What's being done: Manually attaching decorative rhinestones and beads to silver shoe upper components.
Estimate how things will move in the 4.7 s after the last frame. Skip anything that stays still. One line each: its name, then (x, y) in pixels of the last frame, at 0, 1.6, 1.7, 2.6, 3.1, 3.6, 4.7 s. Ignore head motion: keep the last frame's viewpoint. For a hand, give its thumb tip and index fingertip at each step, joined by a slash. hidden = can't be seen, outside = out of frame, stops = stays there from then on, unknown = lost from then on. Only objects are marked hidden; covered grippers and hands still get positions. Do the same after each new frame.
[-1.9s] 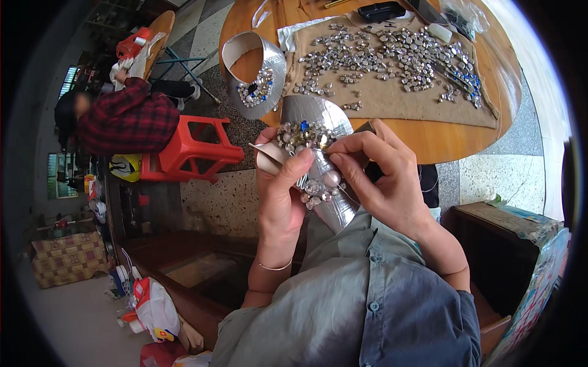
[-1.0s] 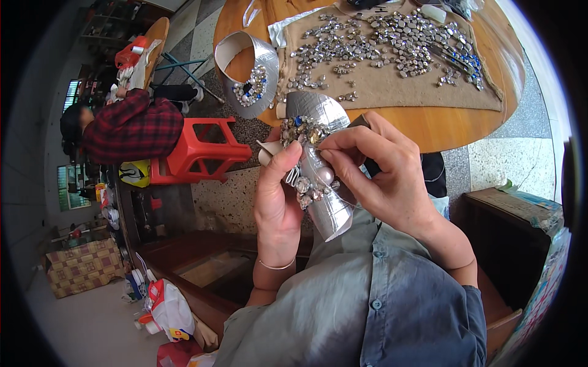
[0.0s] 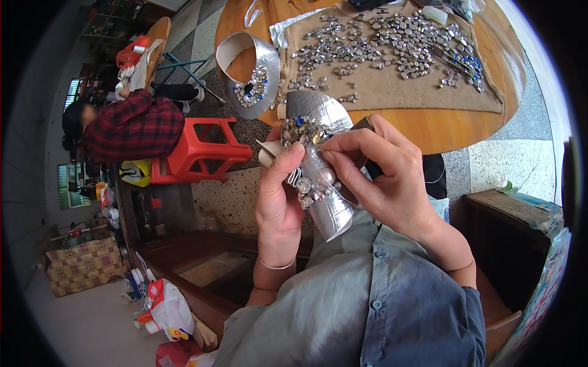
silver beaded shoe upper: (316, 158) (320, 158) (323, 157) (320, 137) (321, 127) (321, 126) (296, 110)
sewing needle with thread: (321, 150) (323, 145) (326, 144) (349, 148) (366, 146) (374, 146) hidden
left hand: (296, 147)/(293, 123) (293, 138)/(313, 122) (292, 135)/(318, 121) (333, 151)/(274, 120) (355, 155)/(291, 115) (361, 158)/(289, 115) (354, 149)/(305, 120)
right hand: (340, 157)/(339, 147) (343, 156)/(343, 147) (345, 156)/(346, 145) (362, 148)/(362, 143) (374, 147)/(376, 142) (383, 144)/(381, 138) (357, 150)/(359, 137)

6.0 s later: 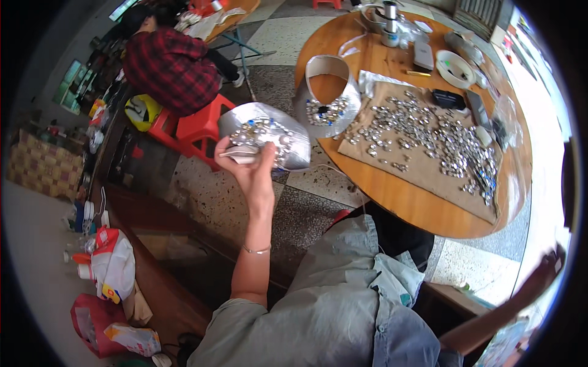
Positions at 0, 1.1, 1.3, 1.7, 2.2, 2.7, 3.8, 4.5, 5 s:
silver beaded shoe upper: (265, 136) (346, 168) (339, 181) (354, 160) (393, 188) (401, 190) (260, 138) (374, 187) (385, 198)
left hand: (271, 143)/(230, 138) (367, 191)/(330, 175) (377, 199)/(358, 203) (370, 189)/(344, 162) (384, 197)/(358, 143) (392, 195)/(368, 143) (246, 140)/(225, 114) (374, 208)/(348, 157) (380, 212)/(357, 166)
right hand: (553, 258)/(557, 245) (379, 189)/(377, 183) (378, 187)/(380, 179) (388, 187)/(396, 165) (398, 187)/(384, 169) (394, 199)/(385, 177) unknown

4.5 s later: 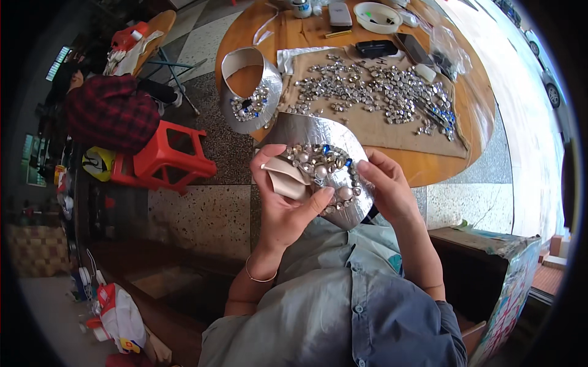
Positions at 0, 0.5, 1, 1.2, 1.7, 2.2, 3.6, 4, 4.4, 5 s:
silver beaded shoe upper: (323, 167) (339, 174) (343, 178) (342, 178) (339, 180) (334, 176) (365, 196) (368, 196) (371, 196) (373, 200)
left hand: (328, 190)/(283, 146) (338, 192)/(298, 151) (338, 192)/(300, 151) (340, 192)/(300, 151) (332, 192)/(291, 153) (335, 190)/(282, 160) (359, 199)/(340, 145) (358, 196)/(340, 150) (366, 207)/(362, 171) (366, 213)/(366, 170)
right hand: (372, 150)/(354, 154) (369, 150)/(360, 152) (369, 149)/(359, 152) (371, 150)/(361, 153) (348, 187)/(346, 165) (347, 198)/(341, 182) (374, 156)/(365, 160) (382, 155)/(372, 157) (391, 159)/(382, 155) (387, 224)/(372, 184)

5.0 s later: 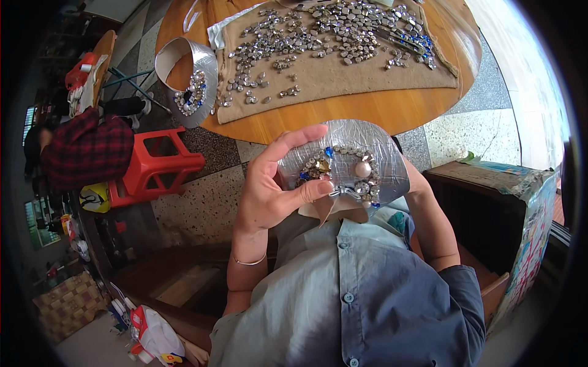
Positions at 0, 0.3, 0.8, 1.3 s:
silver beaded shoe upper: (343, 165) (343, 166) (344, 164) (325, 152)
left hand: (333, 186)/(323, 132) (332, 184)/(321, 129) (334, 182)/(321, 131) (320, 174)/(299, 126)
right hand: (367, 191)/(343, 143) (361, 187)/(335, 142) (360, 186)/(335, 141) (378, 122)/(374, 122)

